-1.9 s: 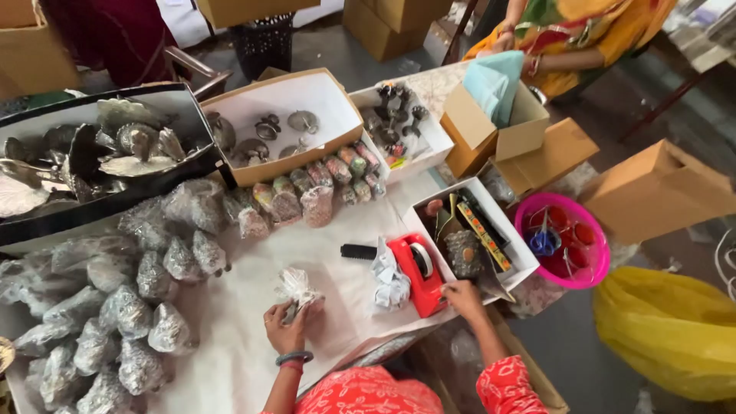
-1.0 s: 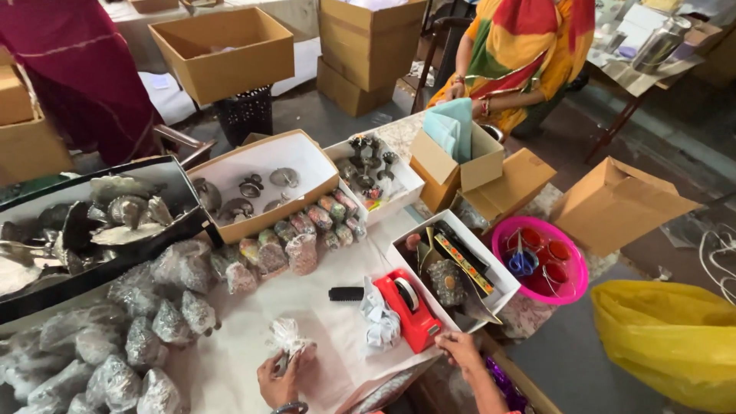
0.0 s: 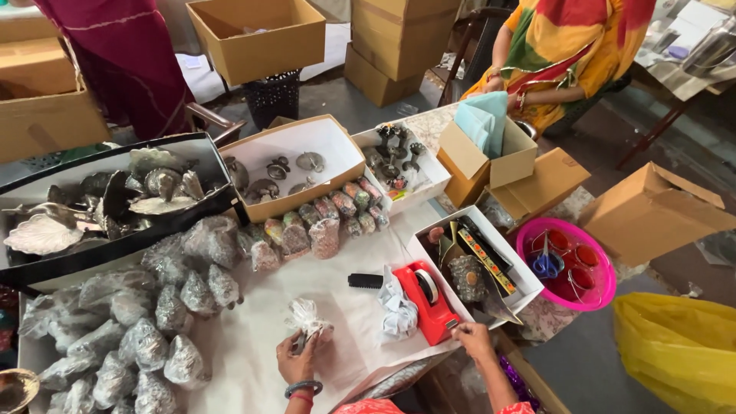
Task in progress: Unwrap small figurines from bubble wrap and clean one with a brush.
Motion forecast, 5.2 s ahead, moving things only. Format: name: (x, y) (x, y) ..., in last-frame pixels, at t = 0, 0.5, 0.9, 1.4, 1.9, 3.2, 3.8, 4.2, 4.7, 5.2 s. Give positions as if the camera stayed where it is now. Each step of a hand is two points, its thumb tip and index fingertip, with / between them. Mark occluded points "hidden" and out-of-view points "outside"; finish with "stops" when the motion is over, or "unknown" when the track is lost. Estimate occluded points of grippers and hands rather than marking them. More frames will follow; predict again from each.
plastic-wrapped silver figurine: (308, 322) (306, 321) (309, 320) (295, 324) (291, 329) (292, 316) (300, 317) (301, 319) (298, 320) (303, 316)
left hand: (316, 335)/(300, 329) (314, 334)/(298, 328) (316, 334)/(302, 333) (305, 337)/(296, 333) (307, 337)/(297, 339) (305, 330)/(296, 328) (308, 333)/(296, 327) (300, 336)/(290, 326) (310, 338)/(305, 336) (312, 334)/(309, 330)
right hand: (453, 330)/(454, 334) (420, 331)/(423, 330) (349, 317)/(349, 315) (292, 322)/(293, 318) (298, 325)/(293, 313) (300, 323)/(311, 310) (313, 315)/(319, 309) (329, 325)/(326, 315) (313, 335)/(316, 329) (318, 337)/(315, 322)

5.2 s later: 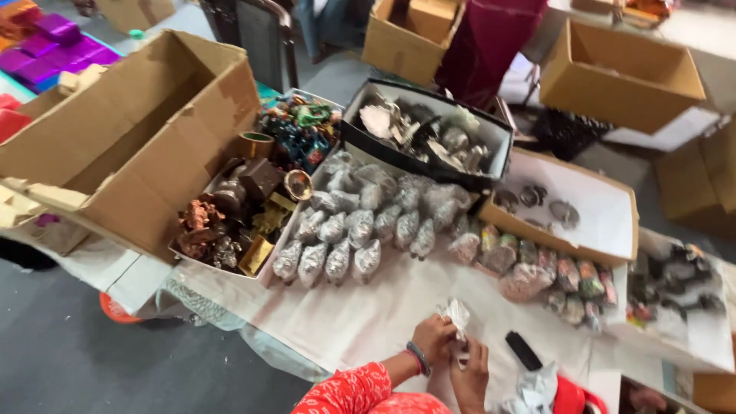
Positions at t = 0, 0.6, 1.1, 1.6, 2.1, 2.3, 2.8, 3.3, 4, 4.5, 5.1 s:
right hand: (453, 348)/(462, 336) outside outside outside outside outside outside outside (462, 345)/(464, 349) (459, 346)/(467, 353) (465, 356)/(472, 357)

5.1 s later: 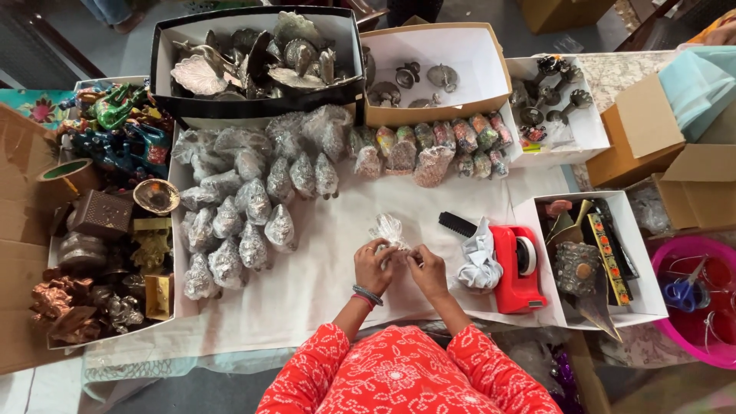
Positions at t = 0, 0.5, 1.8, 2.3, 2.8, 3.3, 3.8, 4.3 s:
plastic-wrapped silver figurine: (391, 236) (387, 237) (407, 245) (379, 239) (370, 239) (372, 238) (390, 238) (379, 243)
left hand: (391, 258)/(396, 248) (394, 257)/(392, 251) (374, 241)/(374, 240) (377, 235)/(386, 230) (375, 235)/(372, 220) (374, 236)/(379, 233) (389, 235)/(394, 236) (385, 241)/(388, 244)
right hand: (407, 256)/(413, 254) (398, 254)/(403, 247) (416, 250)/(409, 245) (400, 233)/(390, 233) (393, 258)/(395, 245) (389, 255)/(395, 249) (414, 257)/(418, 239) (393, 262)/(390, 254)

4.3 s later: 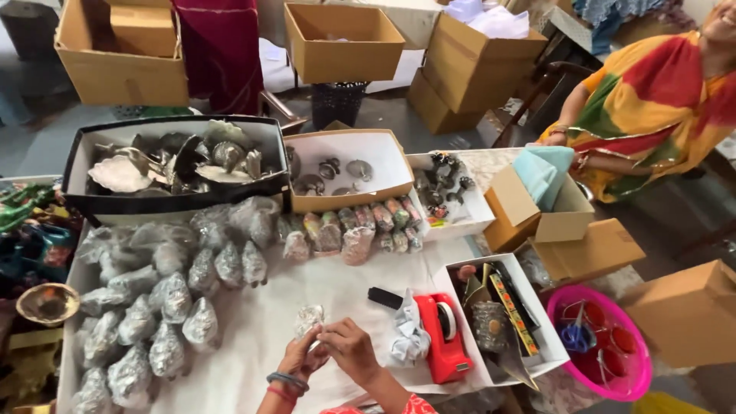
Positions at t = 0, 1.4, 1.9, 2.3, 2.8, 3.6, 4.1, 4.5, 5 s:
plastic-wrapped silver figurine: (311, 328) (321, 332) (340, 325) (332, 330) (321, 314) (330, 325) (328, 330) (321, 334) (333, 304)
left hand: (318, 325)/(321, 328) (312, 330)/(307, 311) (325, 325)/(320, 312) (320, 328)/(318, 319) (313, 334)/(304, 326) (319, 332)/(314, 335) (319, 338)/(312, 334) (311, 337)/(303, 340) (321, 332)/(303, 308)
right hand: (325, 345)/(321, 337) (329, 326)/(337, 322) (343, 326)/(347, 322) (339, 325)/(344, 320) (323, 331)/(324, 329) (337, 337)/(342, 317) (326, 335)/(333, 319) (324, 336)/(325, 327) (345, 324)/(352, 319)

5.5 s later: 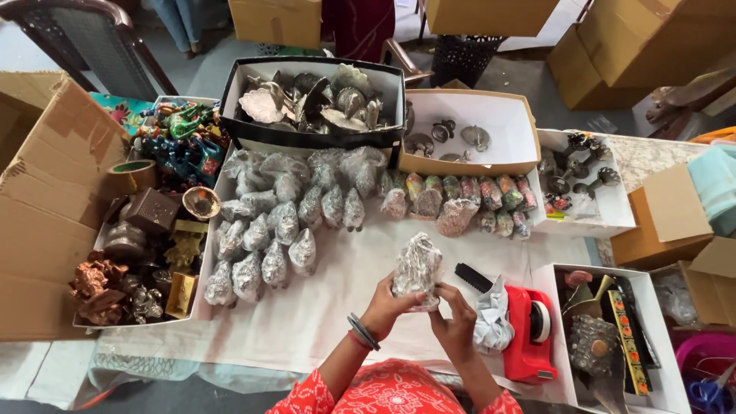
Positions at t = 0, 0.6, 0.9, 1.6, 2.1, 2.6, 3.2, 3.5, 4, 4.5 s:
plastic-wrapped silver figurine: (417, 271) (424, 274) (425, 277) (412, 271) (402, 268) (427, 272) (404, 272) (401, 268) stops
left hand: (421, 295)/(420, 271) (432, 303)/(410, 258) (410, 293)/(385, 251) (421, 301)/(402, 265) (409, 293)/(403, 270) (429, 291)/(420, 272) (407, 285)/(406, 282) (405, 276)/(401, 273) (402, 284)/(395, 282) (396, 283)/(391, 276)
right hand: (430, 300)/(436, 290) (424, 290)/(435, 258) (432, 281)/(427, 263) (433, 276)/(424, 269) (416, 293)/(418, 281) (438, 298)/(424, 288) (417, 283)/(409, 277) (428, 269)/(426, 263) (520, 315)/(527, 304) (420, 282)/(421, 270)

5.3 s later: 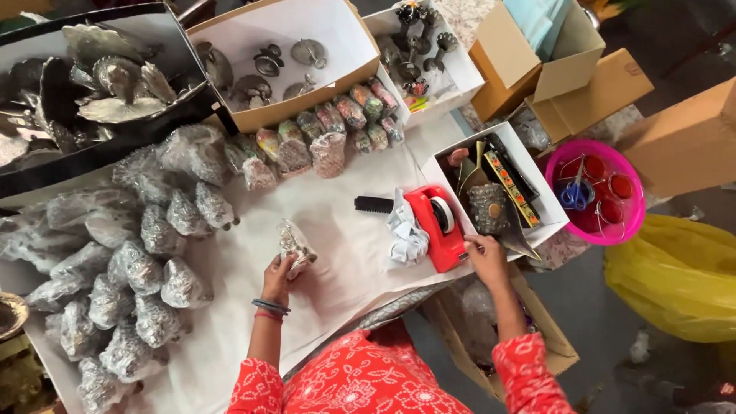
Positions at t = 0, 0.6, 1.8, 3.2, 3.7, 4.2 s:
right hand: (471, 241)/(471, 234) (460, 245)/(462, 245) (320, 265)/(329, 266) (308, 263)/(297, 254) (306, 257)/(306, 254) (295, 257)/(296, 255)

